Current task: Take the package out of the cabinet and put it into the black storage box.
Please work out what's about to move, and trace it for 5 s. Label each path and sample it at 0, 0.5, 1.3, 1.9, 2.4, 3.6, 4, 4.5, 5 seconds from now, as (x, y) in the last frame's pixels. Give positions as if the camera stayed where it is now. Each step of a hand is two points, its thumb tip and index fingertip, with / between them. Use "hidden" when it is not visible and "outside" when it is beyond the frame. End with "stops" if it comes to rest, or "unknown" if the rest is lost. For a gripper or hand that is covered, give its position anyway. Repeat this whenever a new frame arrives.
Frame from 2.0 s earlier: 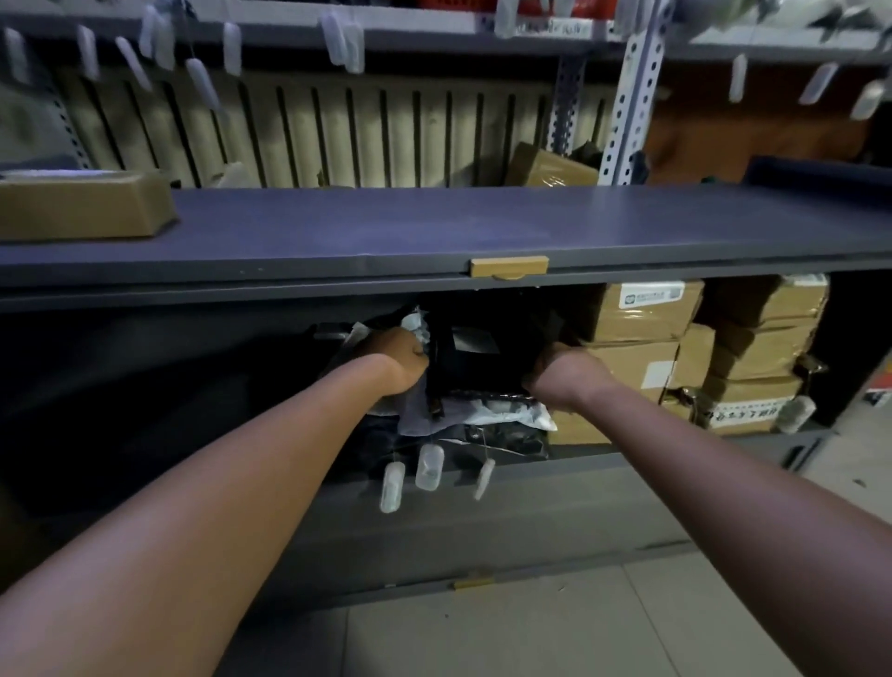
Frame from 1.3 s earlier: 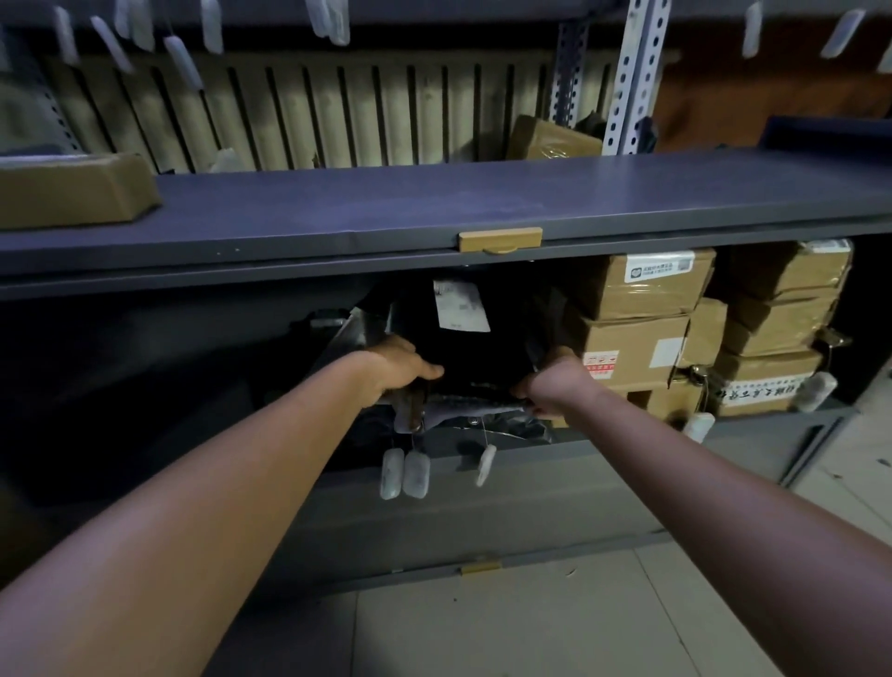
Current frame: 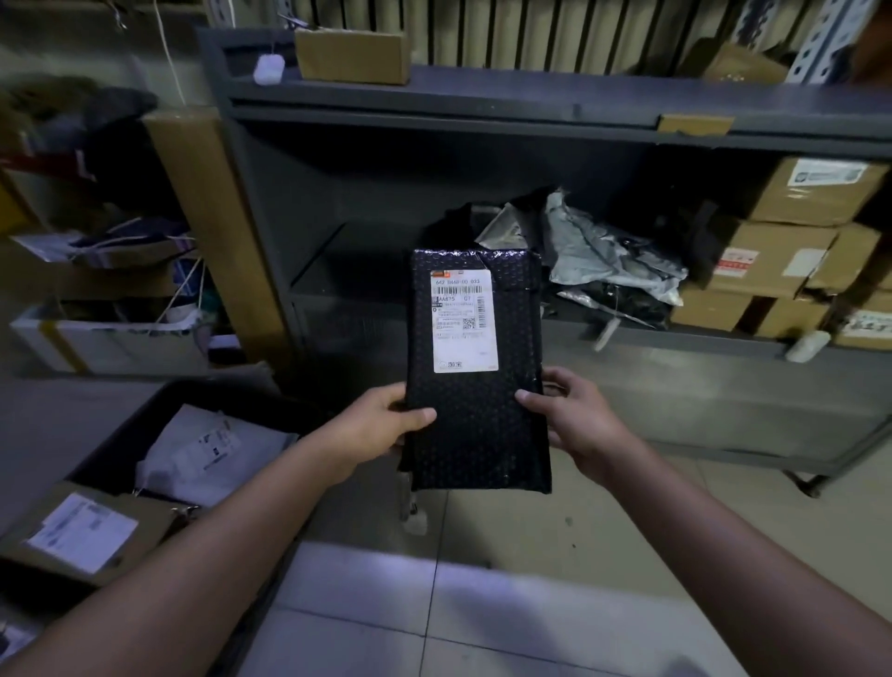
black bubble mailer with white label: (477, 370) (470, 358) (487, 389) (484, 431) (471, 371) (465, 366) (427, 378) (421, 380) (431, 391)
left hand: (432, 414)/(441, 397) (423, 386)/(427, 364) (435, 409)/(444, 391) (438, 387)/(465, 374) (426, 372)/(380, 354) (393, 343)/(411, 336) (332, 302)/(400, 344) (381, 349)/(384, 315) (394, 352)/(395, 332)
right hand: (517, 393)/(520, 377) (508, 399)/(512, 384) (539, 405)/(539, 395) (519, 425)/(514, 388) (521, 421)/(516, 408) (501, 386)/(489, 375) (502, 400)/(473, 378) (490, 390)/(500, 335) (489, 390)/(485, 392)

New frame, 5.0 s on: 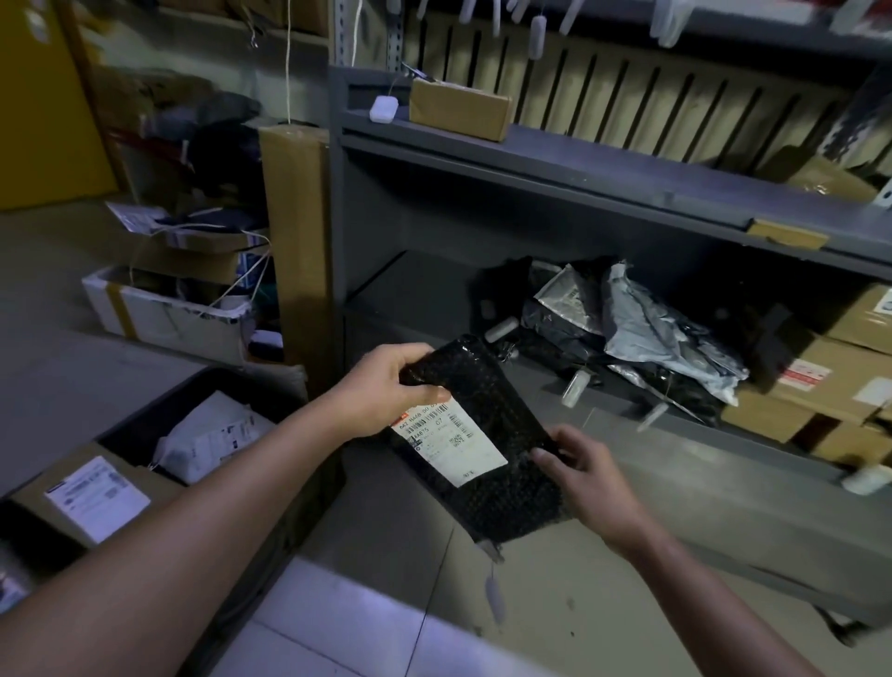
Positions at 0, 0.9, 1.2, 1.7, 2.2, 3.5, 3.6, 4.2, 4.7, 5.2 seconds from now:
black bubble mailer with white label: (478, 444) (390, 359) (286, 362) (230, 391) (246, 422) (235, 444) stops
crumpled grey plastic mailer bag: (666, 335) (666, 335) (666, 335) (666, 335) (666, 335) (666, 335) (666, 335) (666, 335) (633, 336) (623, 336)
left hand: (448, 395)/(454, 377) (343, 363)/(345, 345) (250, 376)/(245, 350) (205, 409)/(194, 394) (218, 441)/(202, 435) (224, 409)/(224, 405) (233, 391)/(231, 392) (454, 299)/(447, 298) (615, 305)/(599, 316) (623, 324)/(605, 306)
right hand: (532, 454)/(528, 455) (447, 365)/(441, 362) (349, 346)/(344, 344) (278, 368)/(273, 365) (270, 394)/(269, 389) (289, 374)/(294, 374) (318, 360)/(318, 362) (589, 320)/(598, 333) (707, 337)/(710, 345) (689, 352)/(687, 355)

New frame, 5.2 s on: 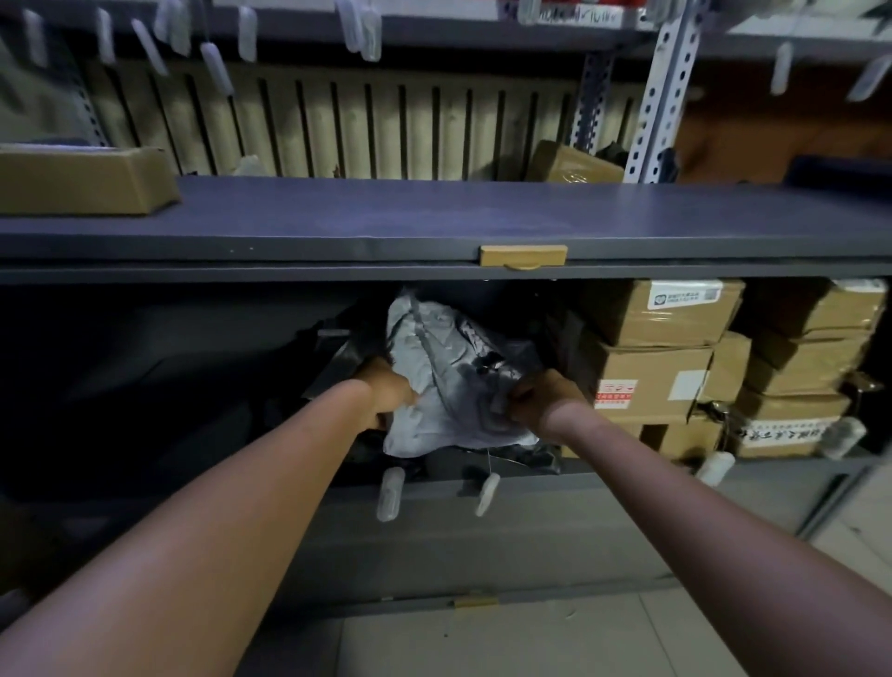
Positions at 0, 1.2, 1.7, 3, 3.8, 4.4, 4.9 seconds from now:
crumpled grey plastic mailer bag: (453, 380) (329, 494) (301, 503) (341, 576) (351, 636) (335, 547) (294, 541)
left hand: (417, 395)/(397, 373) (88, 672)/(114, 648) outside outside outside outside/(95, 670) outside/(56, 674)
right hand: (499, 403)/(504, 402) (360, 612)/(363, 595) (349, 660)/outside outside outside (364, 606)/(408, 546) (365, 665)/(334, 580)

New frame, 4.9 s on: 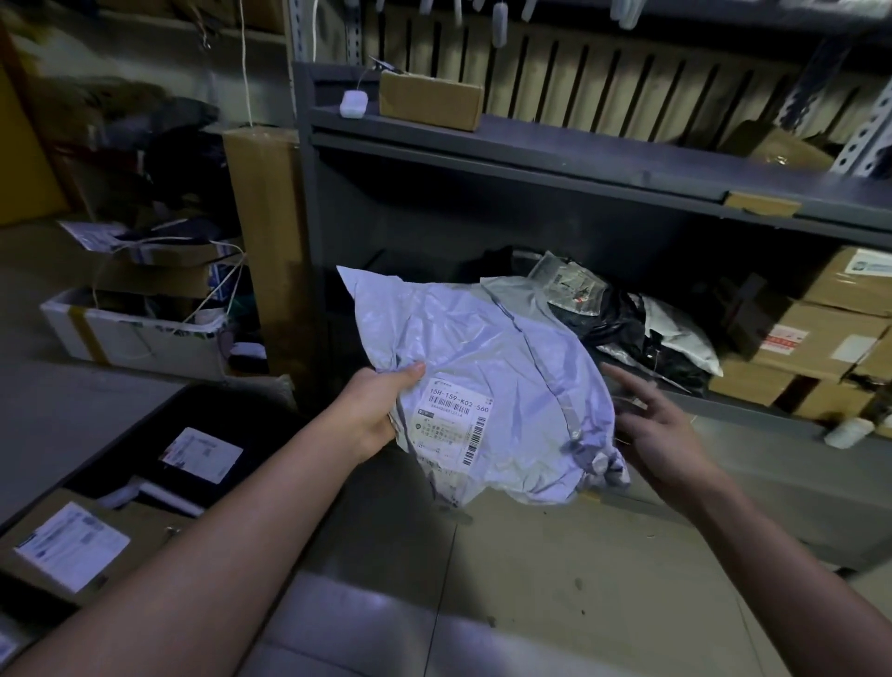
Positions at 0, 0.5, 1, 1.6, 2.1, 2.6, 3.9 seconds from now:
crumpled grey plastic mailer bag: (488, 387) (495, 410) (534, 367) (504, 362) (476, 378) (527, 326) (349, 371)
left hand: (426, 370)/(436, 374) (426, 381)/(434, 384) (358, 364)/(383, 380) (435, 381)/(435, 367) (436, 372)/(444, 357) (378, 331)/(361, 317) (264, 371)/(251, 359)
right hand: (605, 420)/(594, 370) (607, 451)/(566, 375) (601, 398)/(602, 368) (568, 390)/(554, 417) (533, 467)/(525, 378) (572, 377)/(557, 366) (417, 367)/(426, 339)

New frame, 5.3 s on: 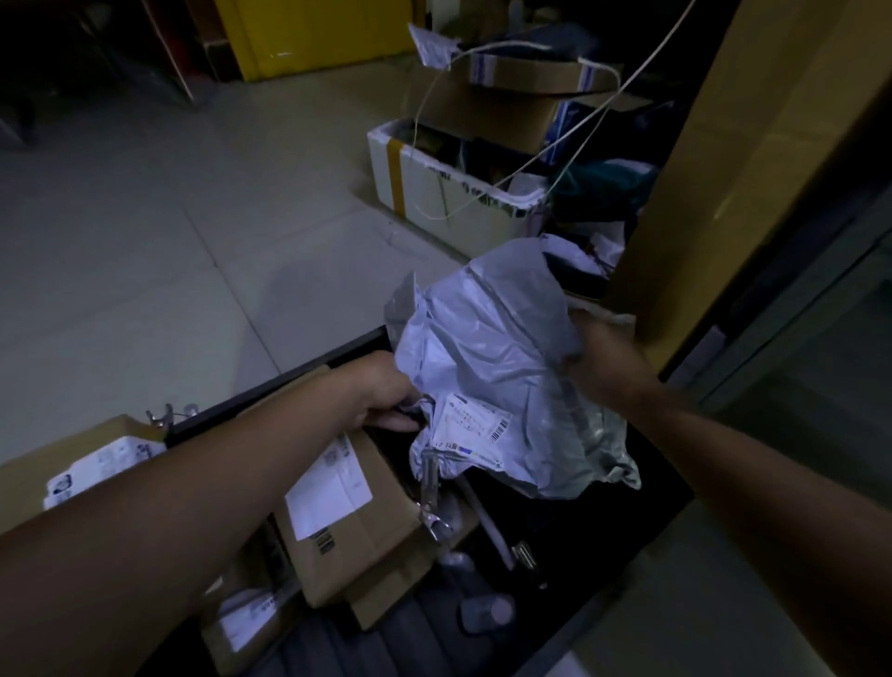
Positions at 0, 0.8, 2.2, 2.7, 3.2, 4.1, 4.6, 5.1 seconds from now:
crumpled grey plastic mailer bag: (509, 377) (496, 381) hidden hidden hidden (522, 436) stops
left hand: (413, 407)/(428, 395) (406, 391)/(387, 374) unknown
right hand: (566, 354)/(559, 327) (546, 349)/(545, 328) unknown

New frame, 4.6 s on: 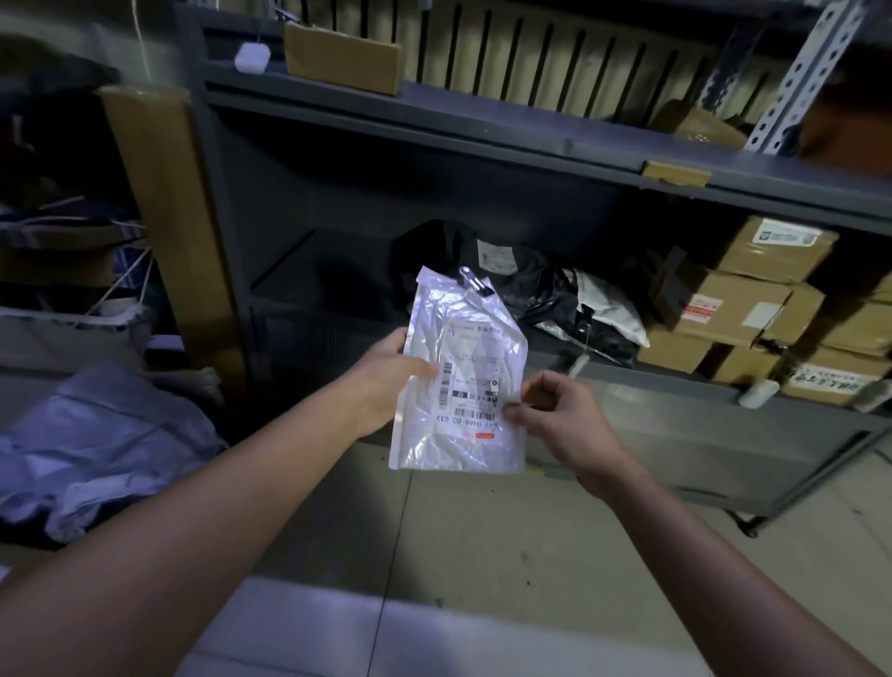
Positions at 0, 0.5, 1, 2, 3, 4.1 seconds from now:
small shiny white padded mailer: (461, 374) (446, 397) (445, 402) (455, 324) (491, 356) (487, 390)
left hand: (440, 372)/(445, 343) (435, 385)/(449, 356) (431, 359)/(460, 346) (428, 342)/(427, 314) (441, 401)/(444, 375) (378, 363)/(377, 278)
right hand: (502, 413)/(519, 405) (499, 383)/(522, 353) (499, 397)/(498, 382) (479, 383)/(493, 368) (515, 349)/(538, 328) (515, 343)/(501, 358)

